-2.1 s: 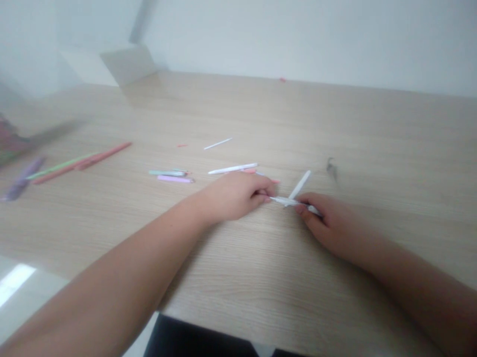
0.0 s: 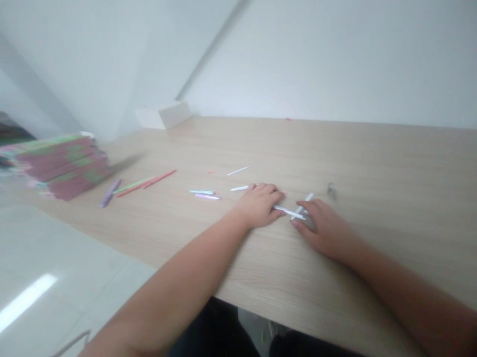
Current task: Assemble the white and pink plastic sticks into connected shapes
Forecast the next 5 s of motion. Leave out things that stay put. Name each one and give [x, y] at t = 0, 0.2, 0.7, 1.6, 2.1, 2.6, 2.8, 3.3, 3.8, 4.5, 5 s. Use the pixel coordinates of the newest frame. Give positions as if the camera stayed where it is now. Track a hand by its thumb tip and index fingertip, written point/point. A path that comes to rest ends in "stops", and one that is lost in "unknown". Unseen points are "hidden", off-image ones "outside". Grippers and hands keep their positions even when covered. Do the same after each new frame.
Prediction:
pink pen barrel: [278, 197] [278, 197] [278, 197] [284, 194] [289, 198] [289, 200] [296, 193] [317, 200] [326, 207] [322, 212] [322, 208]
left hand: [285, 214]/[286, 195] [287, 214]/[281, 192] [286, 212]/[278, 190] [280, 197]/[271, 194] [279, 201]/[271, 199] [278, 201]/[271, 200] [274, 198]/[269, 197] stops
right hand: [295, 221]/[295, 206] [293, 225]/[291, 207] [286, 227]/[287, 203] [289, 215]/[287, 195] [291, 217]/[291, 193] [298, 202]/[295, 198] [308, 191]/[309, 189] [336, 176]/[334, 177] [339, 177]/[338, 190] [332, 191]/[318, 205] [331, 193]/[319, 217]

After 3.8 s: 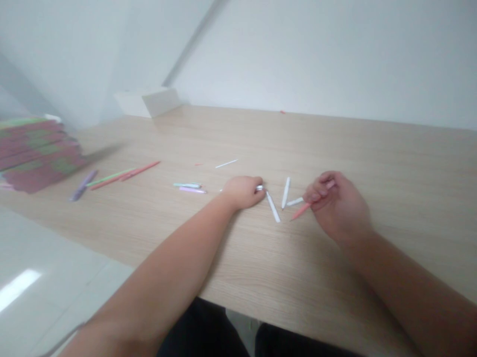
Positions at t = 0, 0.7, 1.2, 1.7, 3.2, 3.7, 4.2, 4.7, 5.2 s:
pink pen barrel: [312, 201] [306, 207] [306, 202] [319, 204] [307, 205] [294, 188] [279, 176] [272, 182] [261, 182]
left hand: [265, 190]/[257, 190] [266, 191]/[257, 190] [266, 190]/[258, 190] [265, 190]/[258, 190] [275, 197]/[273, 188] [283, 197]/[283, 195] [270, 166]/[266, 165] [262, 161]/[257, 156] [251, 165]/[250, 166]
right hand: [328, 171]/[326, 184] [319, 185]/[305, 199] [318, 187]/[305, 212] [340, 174]/[334, 206] [322, 175]/[316, 197] [315, 171]/[308, 183] [295, 188]/[295, 188] [285, 200]/[282, 195] [267, 246]/[257, 230]

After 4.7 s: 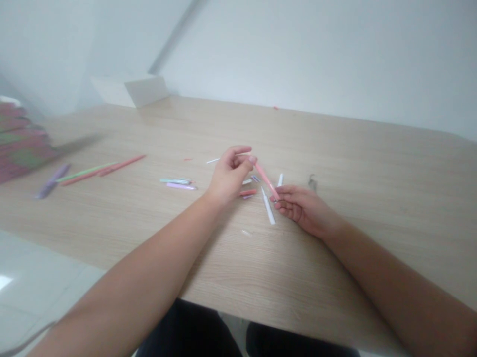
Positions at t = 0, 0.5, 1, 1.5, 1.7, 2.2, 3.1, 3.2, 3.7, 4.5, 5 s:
white pen barrel: [268, 207] [268, 207] [268, 207] [268, 207] [268, 207] [271, 200] [266, 193] stops
pink pen barrel: [265, 178] [254, 178] [245, 176] [246, 178] [247, 179] [254, 186] stops
left hand: [256, 157]/[251, 151] [244, 160]/[243, 161] [245, 169]/[241, 169] [247, 169]/[244, 170] [247, 169]/[245, 171] [253, 164]/[250, 171] [257, 157]/[256, 151] [260, 163]/[261, 155] stops
right hand: [278, 197]/[275, 191] [259, 244]/[250, 228] [246, 259]/[233, 248] [237, 310]/[215, 266] [239, 298]/[220, 251] [251, 241]/[244, 213] [251, 239]/[246, 212] [251, 238]/[247, 212] [253, 242]/[247, 213] [282, 232]/[302, 217] [282, 236]/[303, 223]

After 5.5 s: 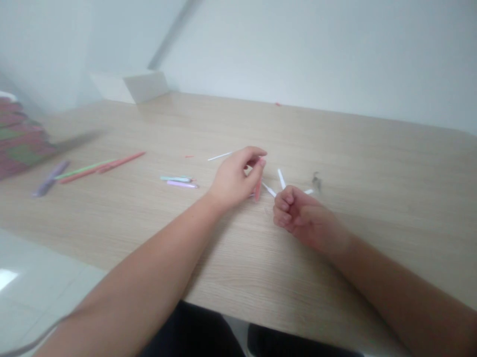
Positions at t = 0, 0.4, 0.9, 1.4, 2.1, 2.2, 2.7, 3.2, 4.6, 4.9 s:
pink pen barrel: [259, 182] [259, 182] [259, 181] [260, 182] [261, 180] [261, 178] [258, 175] [232, 161] [240, 167] [241, 169]
thin white pen refill with dark tip: hidden hidden hidden hidden hidden hidden [261, 198] [258, 190] [266, 215] [264, 206]
left hand: [263, 162]/[266, 155] [263, 162]/[266, 155] [264, 161]/[267, 156] [265, 162]/[268, 156] [264, 158]/[268, 150] [263, 157]/[266, 149] [253, 153]/[254, 145] [214, 142]/[212, 137] [223, 151]/[223, 146] [228, 152]/[227, 148]
right hand: [297, 225]/[295, 205] [281, 212]/[288, 188] [288, 218]/[287, 194] [285, 210]/[283, 193] [273, 207]/[270, 198] [270, 211]/[261, 202] [264, 215]/[253, 204] [265, 213]/[257, 207] [281, 228]/[275, 226] [279, 217]/[276, 220]

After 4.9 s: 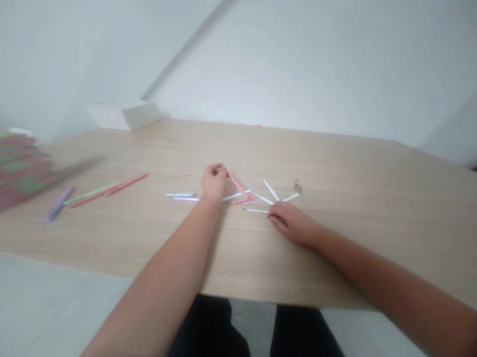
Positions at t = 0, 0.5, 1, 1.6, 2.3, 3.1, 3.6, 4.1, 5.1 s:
pink pen barrel: [236, 182] [249, 186] [257, 191] [256, 192] [256, 190] [257, 188] [263, 197] stops
long white pen barrel: [234, 196] [234, 196] hidden hidden hidden [240, 183] [238, 184] hidden hidden
left hand: [223, 169]/[222, 166] [236, 177]/[234, 177] [247, 195]/[244, 196] [249, 197]/[245, 195] [243, 193]/[243, 188] [246, 182]/[240, 190] [249, 178]/[236, 194] unknown

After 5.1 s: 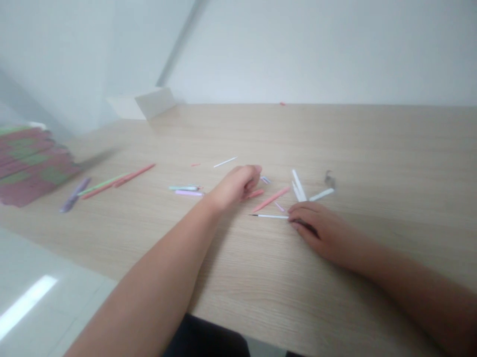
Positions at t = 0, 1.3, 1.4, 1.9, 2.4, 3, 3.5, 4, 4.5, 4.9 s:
long white pen barrel: hidden [266, 199] [268, 201] [271, 208] [275, 209] [269, 191] [268, 199] [274, 207] [272, 200] [267, 198]
thin white pen refill with dark tip: [271, 216] [277, 220] [282, 219] [285, 217] [288, 214] [288, 215] [287, 215] [288, 214] [290, 209] [300, 204]
left hand: [262, 168]/[249, 185] [282, 210]/[262, 212] [277, 213]/[264, 212] [278, 223]/[274, 218] [278, 215]/[270, 218] [269, 191]/[274, 200] [274, 214]/[271, 215] [277, 212]/[272, 213] [275, 206]/[272, 206] [275, 205]/[270, 204]
right hand: [295, 224]/[288, 226] [296, 223]/[288, 226] [297, 223]/[287, 224] [298, 218]/[297, 223] [297, 218]/[289, 217] [298, 218]/[295, 220] [299, 218]/[295, 221] [299, 217]/[294, 218] [301, 213]/[294, 214] [314, 204]/[318, 218]

